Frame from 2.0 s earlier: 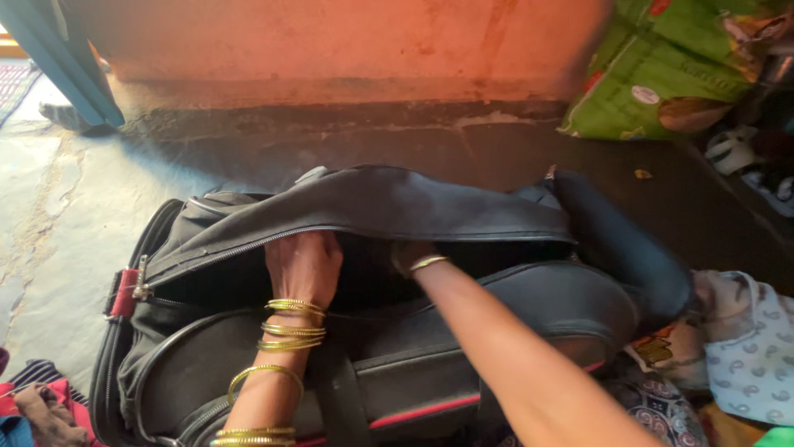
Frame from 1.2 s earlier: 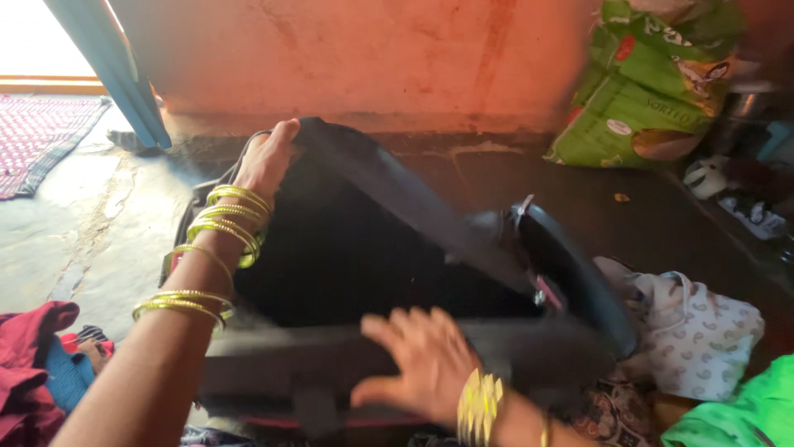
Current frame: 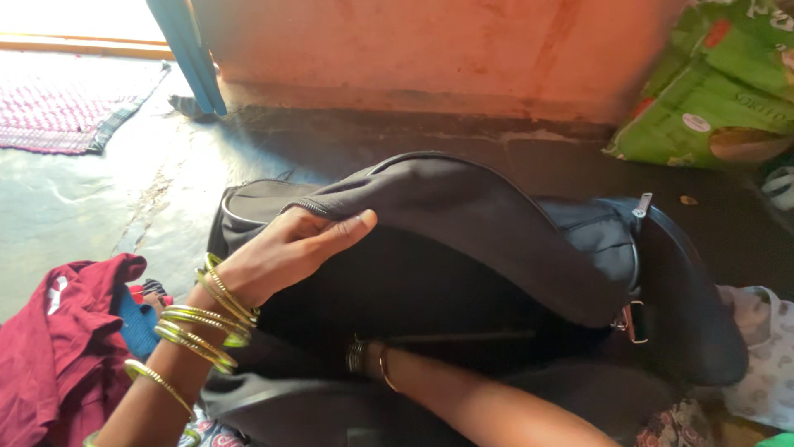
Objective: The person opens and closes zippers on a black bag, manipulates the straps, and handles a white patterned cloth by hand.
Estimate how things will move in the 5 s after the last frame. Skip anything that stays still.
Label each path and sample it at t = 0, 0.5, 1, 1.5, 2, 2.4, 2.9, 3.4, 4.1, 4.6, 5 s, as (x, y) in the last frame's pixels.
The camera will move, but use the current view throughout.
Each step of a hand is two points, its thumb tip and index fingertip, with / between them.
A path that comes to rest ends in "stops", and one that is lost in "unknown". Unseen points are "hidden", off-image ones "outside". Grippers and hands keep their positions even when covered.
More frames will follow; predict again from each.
black duffel bag with red stripe: (459, 323) (427, 295) (415, 306) (419, 313) (415, 312) (421, 309) (424, 306) (423, 305) (415, 299) stops
left hand: (365, 222)/(316, 260) (338, 189)/(304, 229) (344, 210)/(314, 222) (236, 216)/(203, 209) (218, 235)/(197, 226) (204, 241)/(198, 232) (217, 261)/(190, 246) (198, 252)/(179, 257) (194, 263)/(198, 273) (186, 262)/(195, 273) (212, 264)/(198, 259)
right hand: (365, 289)/(369, 287) (404, 283)/(408, 291) (376, 270)/(374, 272) (371, 265)/(401, 271) (415, 213)/(423, 210) (425, 228)/(430, 227) (421, 206)/(436, 215) (415, 215)/(423, 217) (190, 281)/(185, 254) (210, 254)/(206, 248) (212, 247)/(222, 249)

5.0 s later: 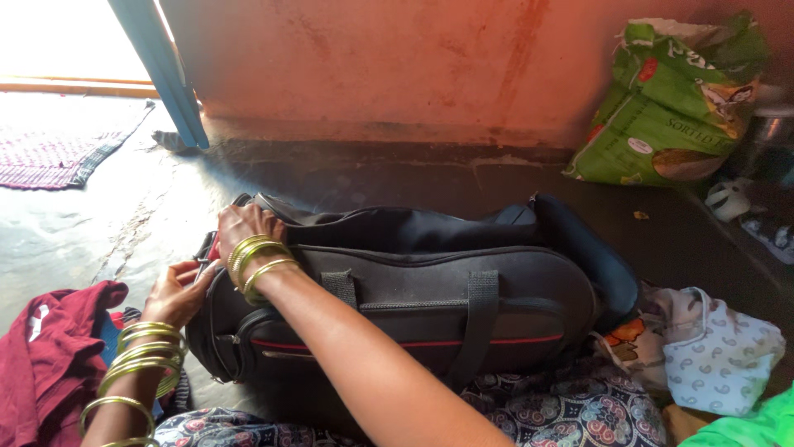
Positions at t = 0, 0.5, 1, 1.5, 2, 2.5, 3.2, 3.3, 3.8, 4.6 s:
left hand: (213, 265)/(199, 262) (218, 253)/(215, 240) (220, 246)/(213, 234) (219, 241)/(213, 234) (216, 238)/(210, 235) (202, 237)/(195, 234) (206, 242)/(202, 238) (207, 242)/(203, 238) (206, 244)/(202, 240) (217, 245)/(201, 244)
right hand: (216, 245)/(224, 247) (218, 241)/(226, 236) (221, 234)/(223, 227) (231, 235)/(224, 223) (223, 240)/(223, 222) (412, 248)/(441, 249) (541, 238)/(553, 226) (541, 236)/(551, 224) (547, 248)/(552, 248) (548, 260)/(547, 250)

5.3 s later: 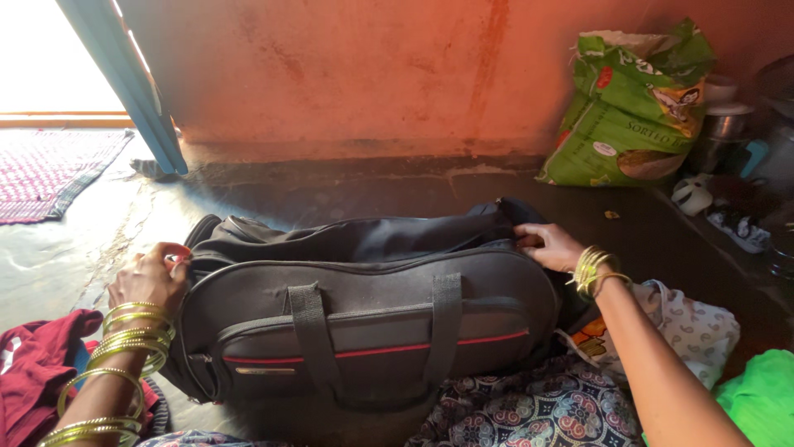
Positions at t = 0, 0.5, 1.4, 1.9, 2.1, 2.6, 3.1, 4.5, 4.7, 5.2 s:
black duffel bag with red stripe: (372, 309) (363, 306) (355, 307) stops
left hand: (182, 261)/(181, 255) (468, 216)/(454, 219) (519, 239)/(491, 224) (510, 238)/(516, 219) (515, 238)/(519, 226) (515, 238)/(502, 230) (512, 244)/(506, 230) (516, 238)/(501, 241) (509, 241)/(499, 243) (511, 233)/(497, 245)
right hand: (522, 251)/(511, 237) (521, 236)/(521, 229) (523, 234)/(516, 229) (518, 237)/(521, 227) (515, 245)/(519, 231) (519, 239)/(520, 229) stops

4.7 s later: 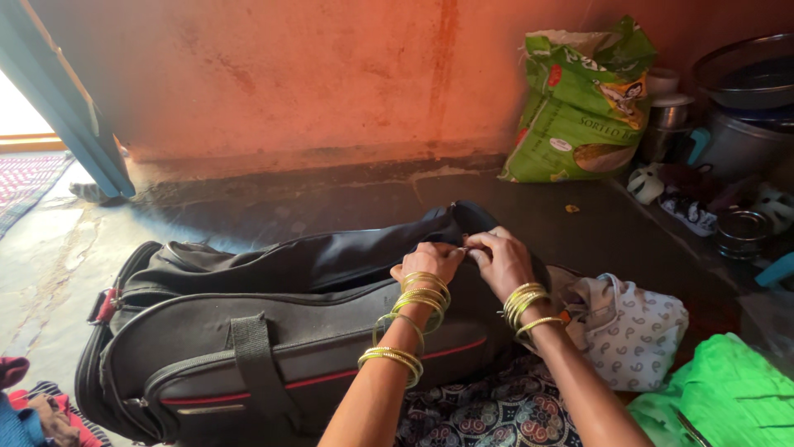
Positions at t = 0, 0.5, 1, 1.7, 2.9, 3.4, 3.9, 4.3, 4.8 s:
left hand: (464, 252)/(456, 253) (465, 243)/(454, 255) (465, 252)/(440, 256) (470, 246)/(440, 256) (476, 249)/(446, 256) (472, 246)/(447, 258) (457, 234)/(448, 245) (485, 255)/(468, 236) (482, 247)/(466, 239)
right hand: (471, 251)/(469, 241) (470, 249)/(470, 242) (472, 252)/(475, 238) (468, 254)/(473, 250) (473, 258)/(474, 249) (474, 252)/(475, 241) (468, 238)/(473, 232) (490, 231)/(492, 228) (487, 263)/(487, 236)

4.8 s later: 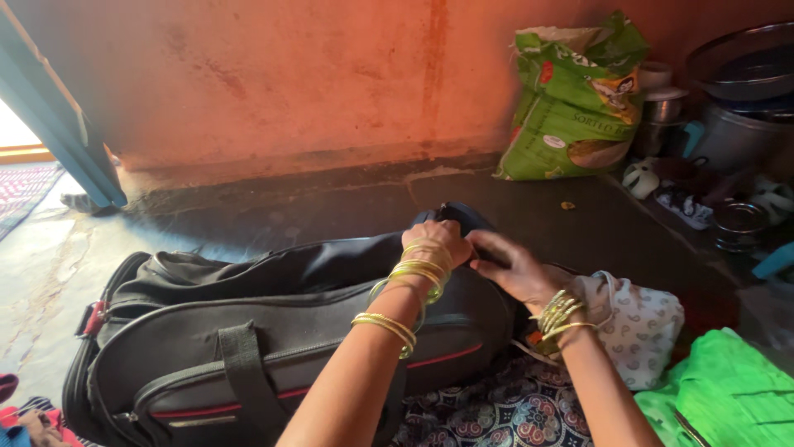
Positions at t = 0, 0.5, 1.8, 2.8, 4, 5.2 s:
black duffel bag with red stripe: (298, 339) (287, 339) (290, 335) (279, 344) (286, 341) (294, 339)
left hand: (468, 245)/(452, 237) (469, 235)/(459, 240) (453, 231)/(433, 233) (426, 235)/(413, 232) (397, 212)/(383, 216) (345, 226)/(329, 230)
right hand: (473, 261)/(472, 233) (466, 253)/(469, 234) (453, 234)/(461, 239) (454, 234)/(469, 238) (412, 230)/(412, 219) (421, 227)/(421, 224)

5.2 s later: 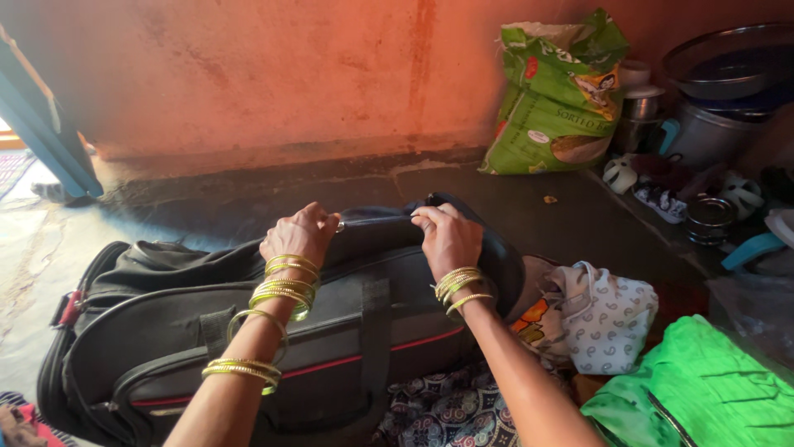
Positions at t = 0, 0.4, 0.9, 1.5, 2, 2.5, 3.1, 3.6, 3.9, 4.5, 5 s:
black duffel bag with red stripe: (288, 325) (292, 328) (292, 324) (293, 326) (300, 323) (296, 326) (302, 324) (310, 328) (319, 326) (319, 324) (326, 322)
left hand: (340, 216)/(324, 220) (340, 213)/(327, 223) (316, 221)/(304, 232) (246, 228)/(233, 242) (247, 227)/(230, 238) (199, 238)/(187, 250) (118, 247)/(104, 259) (125, 248)/(113, 262) (109, 264)/(95, 282) (80, 274)/(65, 293) (84, 273)/(80, 293)
right hand: (415, 218)/(415, 215) (369, 233)/(369, 222) (381, 231)/(378, 227) (386, 234)/(382, 230) (259, 253)/(260, 233) (257, 241)/(256, 240) (234, 258)/(235, 243) (144, 267)/(141, 255) (168, 267)/(157, 258) (126, 290)/(127, 265) (105, 271)/(108, 279)

